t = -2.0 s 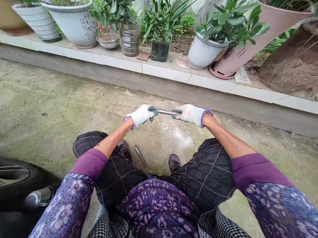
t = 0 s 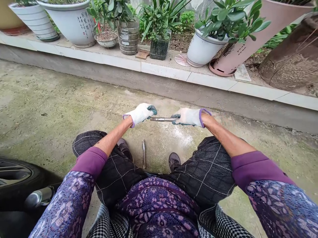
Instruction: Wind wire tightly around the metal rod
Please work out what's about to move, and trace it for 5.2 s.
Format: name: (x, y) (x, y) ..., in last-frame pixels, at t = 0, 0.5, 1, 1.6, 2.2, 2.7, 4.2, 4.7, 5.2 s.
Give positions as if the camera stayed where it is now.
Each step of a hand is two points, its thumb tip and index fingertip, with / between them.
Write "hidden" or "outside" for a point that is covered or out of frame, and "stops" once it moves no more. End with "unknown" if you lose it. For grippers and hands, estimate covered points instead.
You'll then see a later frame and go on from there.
metal rod: hidden (165, 103) (160, 104) (161, 99) (163, 102) hidden (169, 95) (168, 109) (166, 107)
thin silver wire: (160, 119) (160, 100) (154, 99) (156, 95) (157, 98) (161, 111) (163, 91) (163, 109) (161, 106)
left hand: (153, 114)/(156, 115) (153, 107)/(155, 105) (152, 106)/(151, 104) (155, 104)/(158, 103) (150, 107)/(153, 107) (157, 116)/(158, 116) (155, 111)/(157, 109) (158, 113)/(159, 114) (155, 114)/(159, 113)

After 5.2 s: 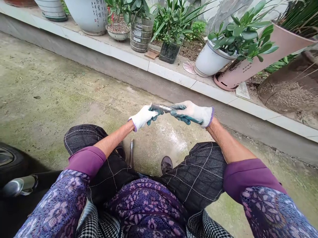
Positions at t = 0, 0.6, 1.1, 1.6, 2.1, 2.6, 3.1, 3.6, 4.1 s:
metal rod: (170, 110) (170, 119) (161, 100) (158, 105) (168, 99) (169, 123) (177, 107) (171, 119) (172, 108)
thin silver wire: (165, 108) (165, 118) (157, 96) (154, 103) (164, 97) (164, 123) (171, 103) (166, 119) (168, 106)
left hand: (158, 115)/(161, 115) (160, 117)/(164, 117) (158, 106)/(159, 102) (158, 103)/(153, 108) (162, 108)/(165, 109) (159, 110)/(161, 110) (164, 116)/(167, 117) (162, 116)/(163, 118) (164, 116)/(166, 116)
right hand: (170, 115)/(170, 115) (173, 123)/(171, 122) (161, 104)/(164, 107) (159, 111)/(158, 108) (170, 102)/(167, 100) (171, 127)/(169, 128) (175, 111)/(172, 110) (174, 124)/(172, 124) (173, 112)/(171, 108)

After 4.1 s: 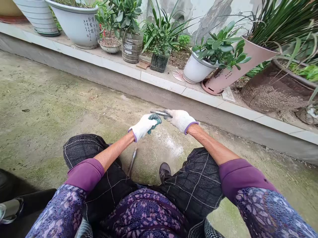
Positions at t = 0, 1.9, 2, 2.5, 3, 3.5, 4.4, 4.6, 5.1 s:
metal rod: (165, 114) (161, 130) (163, 126) (166, 114) (163, 127) (165, 114) (181, 105) (188, 105) (179, 130)
thin silver wire: (161, 114) (157, 130) (160, 127) (161, 111) (160, 127) (161, 112) (176, 101) (183, 99) (175, 130)
left hand: (158, 124)/(161, 123) (154, 124)/(155, 124) (154, 125)/(156, 125) (156, 122)/(159, 122) (154, 123)/(156, 124) (156, 124)/(160, 123) (171, 108)/(173, 108) (173, 110)/(176, 111) (168, 121)/(169, 122)
right hand: (166, 118)/(165, 115) (163, 134)/(164, 133) (164, 131)/(164, 130) (164, 119)/(162, 118) (167, 132)/(166, 132) (165, 118)/(164, 118) (178, 108)/(176, 108) (184, 108)/(182, 108) (183, 135)/(182, 136)

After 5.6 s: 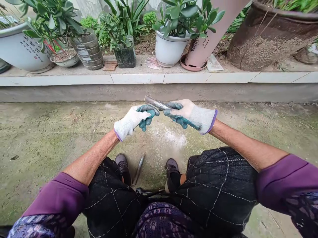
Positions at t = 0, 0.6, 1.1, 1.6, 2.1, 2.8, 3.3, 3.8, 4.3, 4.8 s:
metal rod: (166, 108) (159, 130) (164, 110) (158, 125) (160, 116) (159, 117) (162, 128) (161, 111) (166, 102) (163, 108)
thin silver wire: (159, 105) (153, 131) (158, 109) (153, 126) (154, 115) (154, 116) (157, 129) (156, 112) (159, 98) (156, 128)
left hand: (154, 116)/(158, 115) (140, 123)/(143, 122) (149, 120)/(153, 117) (145, 122)/(148, 121) (145, 119)/(149, 118) (148, 122)/(145, 122) (147, 128)/(151, 126) (149, 119)/(153, 109) (151, 121)/(153, 121) (148, 127)/(150, 127)
right hand: (163, 114)/(162, 114) (163, 138)/(164, 137) (164, 117)/(163, 116) (160, 134)/(160, 131) (162, 120)/(162, 120) (159, 125)/(155, 123) (168, 135)/(164, 132) (164, 118)/(162, 116) (161, 107)/(160, 106) unknown

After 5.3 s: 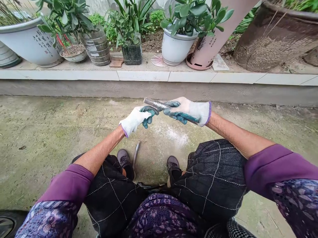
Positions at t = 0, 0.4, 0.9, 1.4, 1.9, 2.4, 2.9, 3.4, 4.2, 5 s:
metal rod: (165, 108) (164, 125) (169, 101) (164, 120) (168, 101) (162, 129) (170, 98) (164, 127) (166, 102) (165, 106)
thin silver wire: (158, 105) (159, 126) (162, 97) (160, 120) (162, 98) (157, 130) (164, 94) (160, 128) (159, 99) (160, 105)
left hand: (153, 115)/(156, 115) (152, 120)/(154, 120) (154, 114)/(159, 113) (152, 121)/(154, 123) (153, 113)/(156, 115) (149, 125)/(153, 125) (153, 112)/(156, 112) (152, 120)/(156, 121) (152, 112)/(158, 111) (153, 114)/(158, 112)
right hand: (162, 113)/(160, 111) (168, 129)/(168, 129) (166, 108)/(162, 107) (169, 125)/(168, 125) (165, 108)/(162, 107) (167, 133)/(165, 133) (167, 106)/(163, 104) (169, 131)/(169, 130) (163, 107)/(160, 106) (167, 113)/(166, 111)

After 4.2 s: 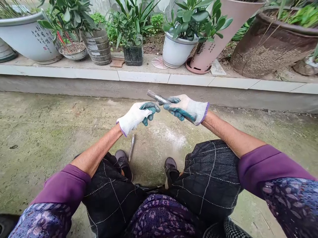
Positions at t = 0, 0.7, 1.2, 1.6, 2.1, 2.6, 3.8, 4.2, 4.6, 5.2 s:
metal rod: (167, 103) (166, 107) (166, 116) (161, 123) (168, 104) hidden (164, 115) (173, 105) (178, 100) (168, 110)
thin silver wire: (160, 100) (161, 106) (160, 115) (158, 123) (161, 101) (157, 124) (161, 115) (163, 95) (168, 82) (162, 93)
left hand: (153, 113)/(159, 112) (153, 115)/(158, 113) (150, 116)/(154, 116) (151, 122)/(154, 123) (152, 115)/(157, 113) (151, 116)/(155, 116) (153, 116)/(156, 116) (153, 107)/(155, 102) (151, 95)/(151, 83) (171, 101)/(170, 103)
right hand: (164, 108)/(161, 108) (167, 114)/(166, 113) (165, 124)/(162, 123) (167, 128)/(166, 128) (165, 110)/(164, 110) unknown

